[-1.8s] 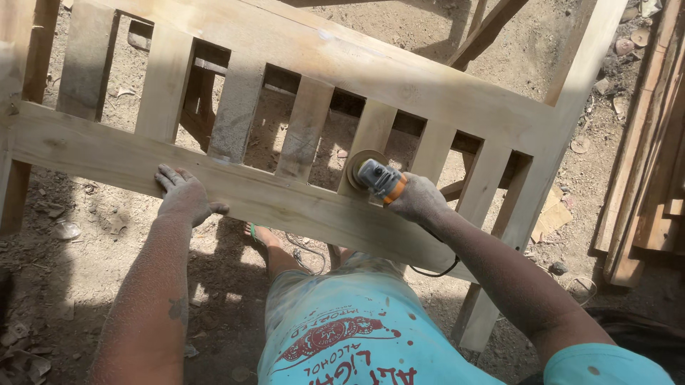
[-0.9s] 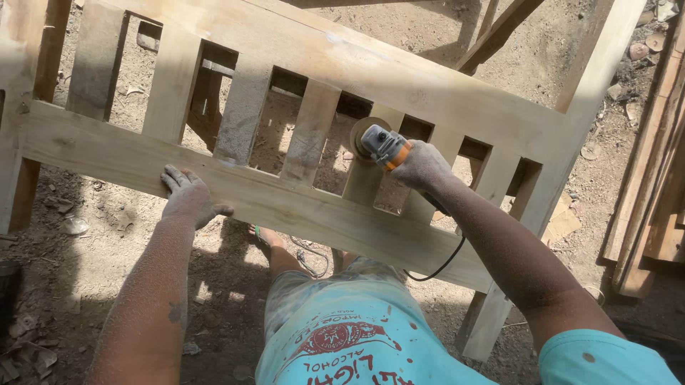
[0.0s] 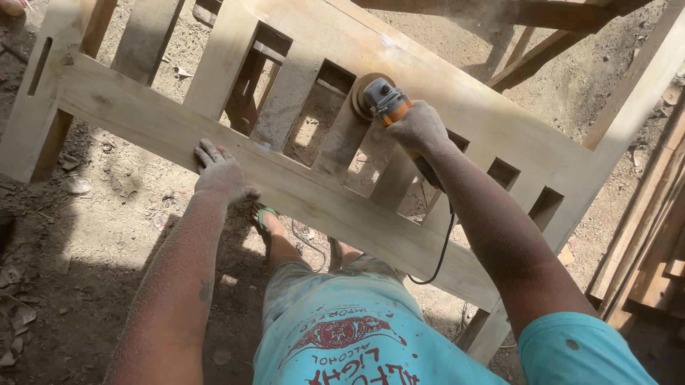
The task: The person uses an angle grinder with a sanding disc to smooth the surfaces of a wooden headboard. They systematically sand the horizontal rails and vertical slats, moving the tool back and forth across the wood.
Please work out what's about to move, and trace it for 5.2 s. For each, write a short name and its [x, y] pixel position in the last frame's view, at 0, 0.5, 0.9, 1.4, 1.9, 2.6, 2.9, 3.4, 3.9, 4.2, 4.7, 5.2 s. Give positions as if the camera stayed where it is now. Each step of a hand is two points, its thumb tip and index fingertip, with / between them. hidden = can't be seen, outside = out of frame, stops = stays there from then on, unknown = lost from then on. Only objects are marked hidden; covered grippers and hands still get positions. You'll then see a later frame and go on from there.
orange and grey angle grinder with sanding disc: [397, 114] [356, 164] [402, 99] [386, 116] [383, 147] [378, 151] [368, 172] [420, 79] [362, 166] [408, 83] [370, 157] [365, 180]
left hand: [256, 198]/[219, 148] [260, 194]/[219, 143] [262, 193]/[223, 144] [265, 190]/[224, 141] [265, 188]/[222, 137] [262, 190]/[222, 140] [265, 186]/[223, 135] [267, 183]/[228, 134] [270, 184]/[231, 136] [270, 184]/[231, 135] [269, 186]/[233, 137] [268, 197]/[226, 147]
right hand: [390, 133]/[401, 123] [351, 184]/[362, 167] [387, 118]/[405, 110] [376, 133]/[388, 120] [373, 167]/[386, 153] [370, 171]/[379, 158] [360, 190]/[370, 174] [403, 93]/[422, 84] [354, 183]/[363, 166] [395, 102]/[415, 91] [363, 178]/[370, 164] [355, 196]/[367, 181]

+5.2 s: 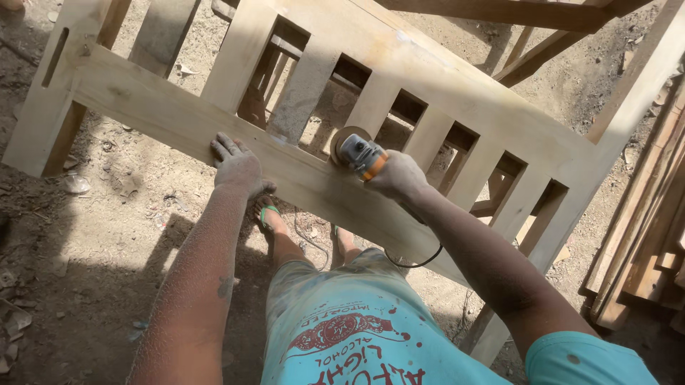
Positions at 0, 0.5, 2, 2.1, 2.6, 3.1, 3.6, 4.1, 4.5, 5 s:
orange and grey angle grinder with sanding disc: [376, 167] [419, 112] [413, 94] [433, 94] [550, 132] [447, 98] [553, 144] [412, 66] [418, 76] [527, 127]
left hand: [277, 187]/[234, 137] [268, 206]/[227, 159] [269, 156]/[247, 126] [244, 123]/[214, 88] [238, 115]/[198, 77] [246, 121]/[209, 84] [247, 125]/[210, 88] [246, 121]/[210, 83] [242, 123]/[205, 86] [239, 126]/[200, 89]
right hand: [366, 182]/[377, 169] [404, 125]/[420, 123] [396, 97]/[415, 103] [415, 98]/[424, 104] [532, 123]/[540, 128] [429, 101]/[443, 102] [538, 132]/[544, 137] [394, 65]/[405, 69] [399, 78]/[413, 80] [510, 117]/[520, 122]

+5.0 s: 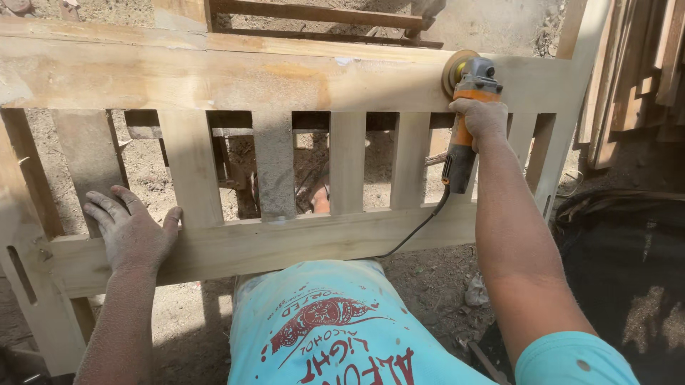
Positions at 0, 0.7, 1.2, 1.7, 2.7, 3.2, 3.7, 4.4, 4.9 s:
orange and grey angle grinder with sanding disc: [473, 109] [356, 127] [444, 139] [326, 142] [246, 114] [222, 221] [255, 87] [212, 196] [219, 23]
left hand: [177, 208]/[113, 187] [187, 202]/[125, 181] [186, 204]/[124, 183] [224, 238]/[185, 207] [184, 212]/[141, 173] [83, 241]/[4, 230] [86, 230]/[1, 219] [86, 225]/[2, 212] [82, 212]/outside
right hand: [453, 104]/[465, 103] [336, 128]/[354, 125] [426, 129]/[432, 127] [305, 150]/[320, 143] [234, 138]/[251, 117] [218, 236]/[230, 206] [249, 111]/[264, 89] [212, 218]/[212, 190] [204, 46]/[222, 29]

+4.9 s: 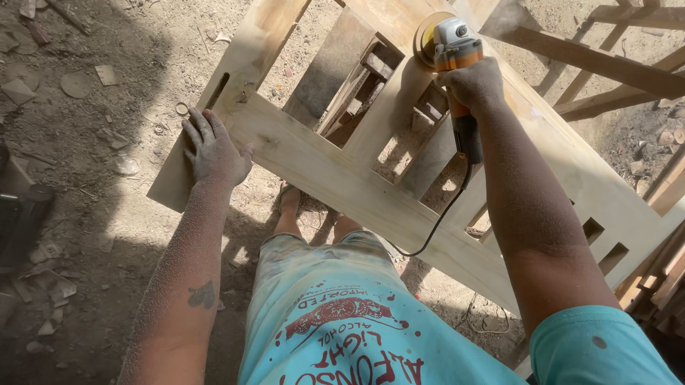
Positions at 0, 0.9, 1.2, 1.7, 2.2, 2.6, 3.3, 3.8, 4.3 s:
orange and grey angle grinder with sanding disc: [458, 73] [430, 232] [465, 189] [515, 133] [433, 238] [497, 150] [449, 234] [520, 139] [475, 201]
left hand: [250, 149]/[202, 109] [240, 170]/[188, 130] [238, 171]/[187, 130] [239, 167]/[187, 126] [228, 180]/[173, 142] [238, 168]/[185, 128] [243, 164]/[191, 125] stops
right hand: [437, 82]/[453, 76] [420, 245]/[429, 229] [450, 199]/[460, 188] [494, 143]/[507, 138] [427, 248]/[437, 230] [484, 165]/[497, 156] [433, 249]/[444, 234] [502, 145]/[516, 141] [462, 215]/[473, 203]

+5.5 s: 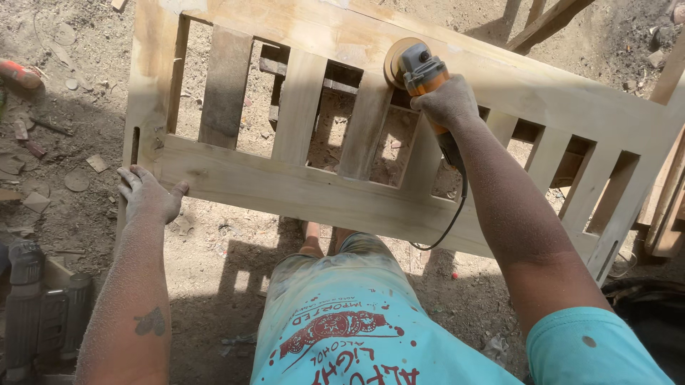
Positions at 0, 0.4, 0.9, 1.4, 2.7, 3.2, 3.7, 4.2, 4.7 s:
orange and grey angle grinder with sanding disc: [431, 89] [398, 156] [401, 146] [424, 78] [397, 159] [395, 180] [397, 200] [442, 91] [403, 137]
left hand: [186, 184]/[128, 165] [181, 182]/[122, 164] [185, 177]/[126, 158] [189, 178]/[131, 156] [186, 162]/[128, 142] [186, 169]/[129, 149] [190, 184]/[132, 165] stops
right hand: [415, 106]/[435, 98] [391, 170]/[398, 157] [397, 162]/[402, 151] [406, 97]/[426, 87] [384, 181]/[395, 162] [385, 197]/[394, 176] [387, 216]/[398, 198] [426, 111]/[444, 99] [394, 160]/[403, 143]

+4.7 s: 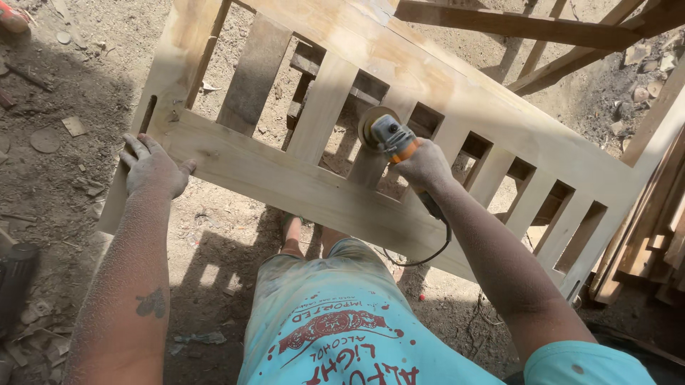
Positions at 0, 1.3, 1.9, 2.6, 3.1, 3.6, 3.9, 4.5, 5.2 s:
orange and grey angle grinder with sanding disc: [405, 152] [375, 250] [403, 252] [426, 190] [438, 173] [429, 208] [424, 211] [434, 205] [391, 206]
left hand: [192, 165]/[138, 135] [231, 192]/[203, 179] [414, 304]/[406, 302] [445, 231]/[432, 235] [454, 223]/[440, 227] [449, 248]/[439, 252] [445, 248]/[436, 253] [432, 254]/[424, 256] [379, 263]/[367, 247]
right hand: [394, 171]/[403, 158] [362, 254]/[363, 242] [415, 235]/[390, 237] [434, 168]/[411, 178] [444, 159]/[423, 162] [439, 186]/[416, 193] [433, 189]/[408, 198] [441, 187]/[421, 185] [399, 193]/[386, 195]

